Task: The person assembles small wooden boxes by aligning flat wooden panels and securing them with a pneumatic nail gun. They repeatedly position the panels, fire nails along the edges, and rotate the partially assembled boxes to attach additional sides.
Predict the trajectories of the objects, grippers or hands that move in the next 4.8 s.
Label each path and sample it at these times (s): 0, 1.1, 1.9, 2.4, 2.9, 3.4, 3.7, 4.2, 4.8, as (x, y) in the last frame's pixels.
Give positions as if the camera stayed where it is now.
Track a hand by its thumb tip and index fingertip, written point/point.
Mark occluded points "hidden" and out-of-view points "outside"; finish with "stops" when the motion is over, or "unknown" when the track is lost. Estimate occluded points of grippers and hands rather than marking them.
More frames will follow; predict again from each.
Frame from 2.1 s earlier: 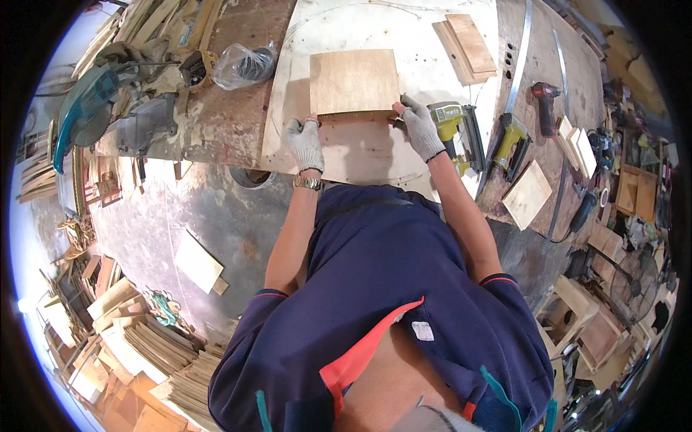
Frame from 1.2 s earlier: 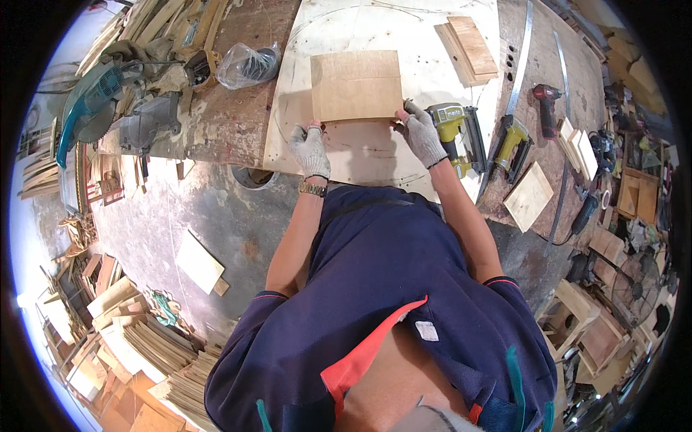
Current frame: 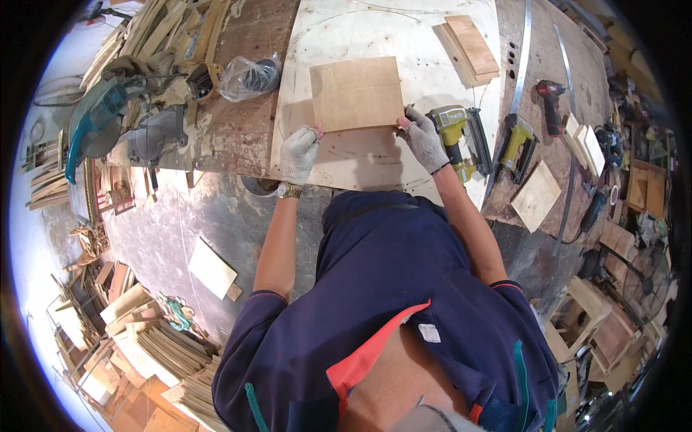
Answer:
partly assembled plywood box: (357, 95) (357, 92) (348, 94) (356, 93) (359, 92) (361, 94) (366, 92) (366, 91) (379, 96)
yellow pneumatic nail gun: (456, 136) (456, 136) (456, 136) (456, 136) (456, 136) (458, 129) (471, 131) (428, 129) (441, 129)
left hand: (321, 137)/(318, 135) (332, 102)/(321, 108) (313, 108)/(301, 110) (329, 104)/(318, 106) (332, 103)/(322, 108) (335, 102)/(326, 113) (340, 101)/(331, 115) (344, 101)/(334, 115) (363, 108)/(354, 116)
right hand: (398, 118)/(392, 111) (413, 123)/(409, 121) (391, 133)/(394, 135) (401, 126)/(405, 125) (404, 125)/(407, 125) (443, 148)/(470, 126) (459, 142)/(475, 128) (429, 143)/(436, 130) (438, 143)/(446, 131)

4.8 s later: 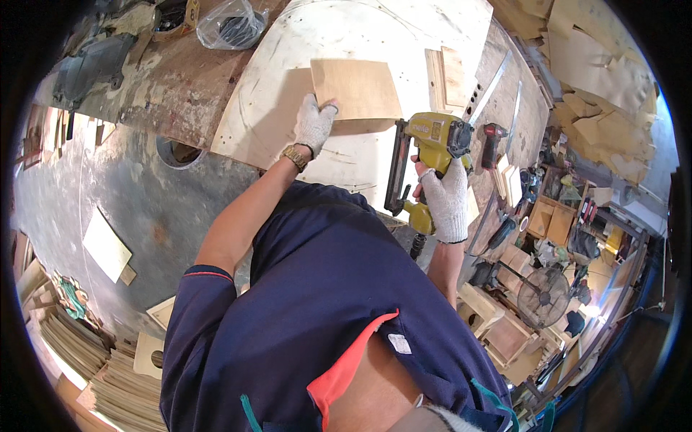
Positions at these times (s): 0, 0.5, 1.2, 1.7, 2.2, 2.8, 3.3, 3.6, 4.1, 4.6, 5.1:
partly assembled plywood box: (355, 93) (353, 102) (353, 101) (368, 107) (368, 105) (369, 103) (372, 102) (332, 91) (329, 105) (321, 120) (352, 132)
yellow pneumatic nail gun: (431, 152) (437, 167) (436, 165) (427, 167) (414, 160) (391, 159) (374, 156) (409, 159) (407, 155) (410, 154) (442, 165)
left hand: (335, 99)/(319, 104) (327, 129)/(317, 123) (323, 98)/(320, 105) (344, 110)/(340, 103) (343, 109)/(341, 101) (346, 109)/(340, 104) (345, 107)/(342, 104) (308, 102)/(312, 102) (311, 109)/(300, 97) (309, 89)/(286, 96) (332, 145)/(328, 148)
right hand: (420, 161)/(426, 152) (427, 176)/(434, 168) (424, 175)/(431, 165) (419, 183)/(422, 166) (409, 175)/(412, 161) (389, 176)/(394, 159) (379, 175)/(384, 158) (408, 177)/(415, 160) (389, 181)/(410, 152) (377, 169)/(392, 154) (424, 169)/(432, 164)

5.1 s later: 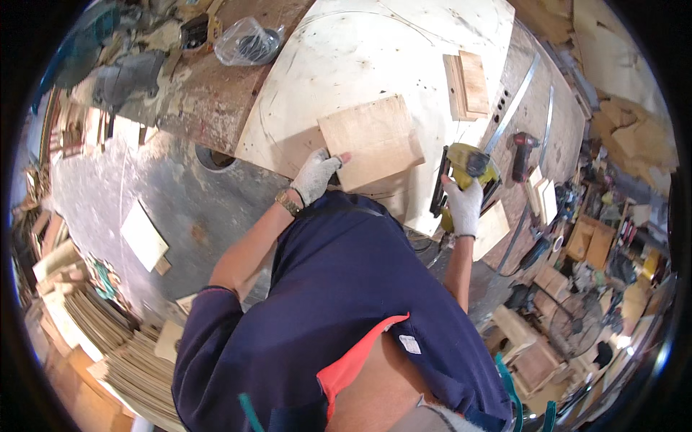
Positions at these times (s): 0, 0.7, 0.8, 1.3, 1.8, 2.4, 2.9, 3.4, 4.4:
partly assembled plywood box: (370, 141) (370, 141) (369, 142) (367, 141) (373, 137) (340, 92) (340, 82) (346, 81) (345, 99)
yellow pneumatic nail gun: (462, 175) (394, 144) (392, 142) (393, 138) (460, 153) (434, 176) stops
small rectangular wooden side panel: (474, 83) (474, 83) (474, 83) (474, 83) (474, 83) (474, 83) (471, 80) (374, 129) (351, 148)
left hand: (348, 153)/(347, 157) (376, 167)/(379, 169) (376, 166)/(379, 170) (374, 162)/(379, 168) (345, 150)/(345, 139) (306, 112)/(303, 101) (291, 108)/(289, 95) (296, 110)/(294, 102) (309, 135)/(297, 106)
right hand: (444, 179)/(454, 174) (392, 161)/(399, 145) (390, 158)/(397, 142) (394, 153)/(401, 138) (449, 175)/(472, 152) (456, 129)/(477, 128) (464, 104)/(478, 102) (408, 141)/(405, 142) (377, 140)/(376, 130)

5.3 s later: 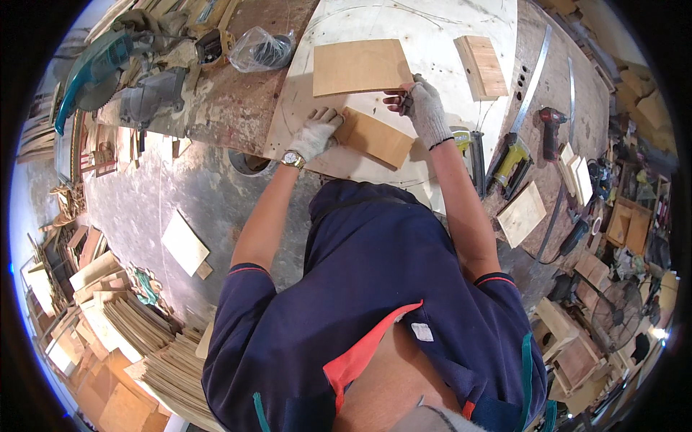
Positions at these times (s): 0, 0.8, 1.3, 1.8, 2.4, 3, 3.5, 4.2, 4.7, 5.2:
partly assembled plywood box: (361, 67) (364, 87) (363, 87) (361, 89) (344, 83) (344, 80) (344, 87) (355, 88) stops
small rectangular wooden side panel: (373, 137) (358, 123) (358, 126) hidden hidden hidden hidden hidden hidden hidden
left hand: (337, 140)/(339, 120) (328, 131)/(328, 126) (320, 122)/(324, 121) (315, 118)/(320, 122) (302, 119)/(304, 96) (309, 114)/(310, 97) (295, 121)/(299, 119) (314, 128)/(312, 120) (310, 123)/(305, 128) (311, 122)/(313, 133)
right hand: (404, 83)/(397, 80) (404, 106)/(402, 102) (402, 111)/(402, 105) (400, 114)/(402, 104) (383, 107)/(384, 104) (381, 106)/(386, 110) (390, 116)/(393, 121) (403, 123)/(399, 109) (409, 116)/(411, 119) (399, 120)/(404, 128)

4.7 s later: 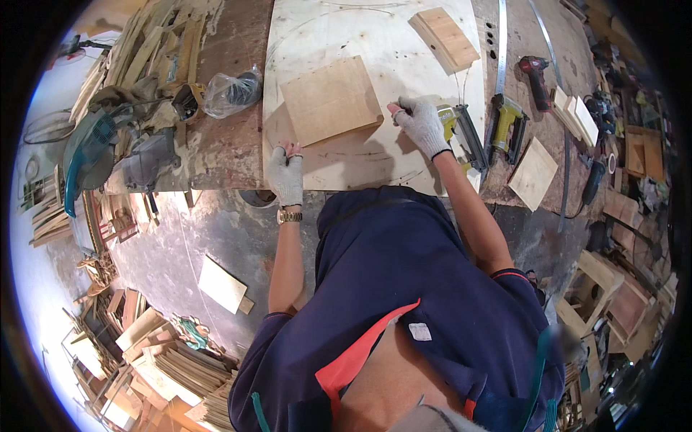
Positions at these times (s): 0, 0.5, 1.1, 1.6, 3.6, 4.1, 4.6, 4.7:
partly assembled plywood box: (331, 102) (332, 101) (332, 98) (329, 98) (342, 101) (336, 100) (352, 93) (353, 94)
yellow pneumatic nail gun: (457, 131) (457, 131) (457, 131) (457, 131) (406, 128) (452, 148) (453, 152) (449, 143)
left hand: (298, 147)/(295, 151) (299, 145)/(304, 155) (356, 130)/(349, 120) (363, 129)/(358, 118) (367, 127)/(364, 101) (323, 151)/(304, 125) (348, 146)/(344, 132) (349, 146)/(345, 139)
right hand: (388, 111)/(392, 113) (380, 118)/(388, 124) (382, 119)/(390, 126) (378, 111)/(375, 116) (411, 141)/(418, 126) (451, 155)/(461, 140) (449, 161)/(462, 144) (448, 153)/(454, 135)

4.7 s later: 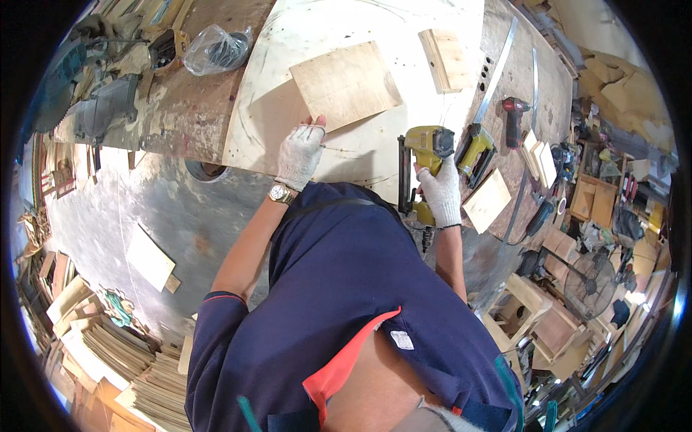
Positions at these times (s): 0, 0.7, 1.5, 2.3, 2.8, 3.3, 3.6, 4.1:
partly assembled plywood box: (345, 86) (342, 85) (342, 86) (346, 83) (348, 87) (354, 82) (373, 81) (373, 87)
yellow pneumatic nail gun: (425, 158) (405, 121) (384, 130) (375, 131) (424, 150) (385, 146) (413, 167) (413, 167)
left hand: (322, 138)/(321, 129) (323, 141)/(324, 135) (325, 141)/(325, 135) (314, 103)/(291, 93) (318, 97)/(310, 103) (306, 84)/(311, 98) (323, 89)/(332, 99) (344, 85)/(348, 94)
right hand: (420, 167)/(430, 151) (400, 133)/(414, 116) (381, 143)/(392, 123) (372, 147)/(386, 124) (417, 163)/(430, 146) (392, 152)/(401, 135) (369, 124)/(374, 122) (368, 129)/(367, 131)

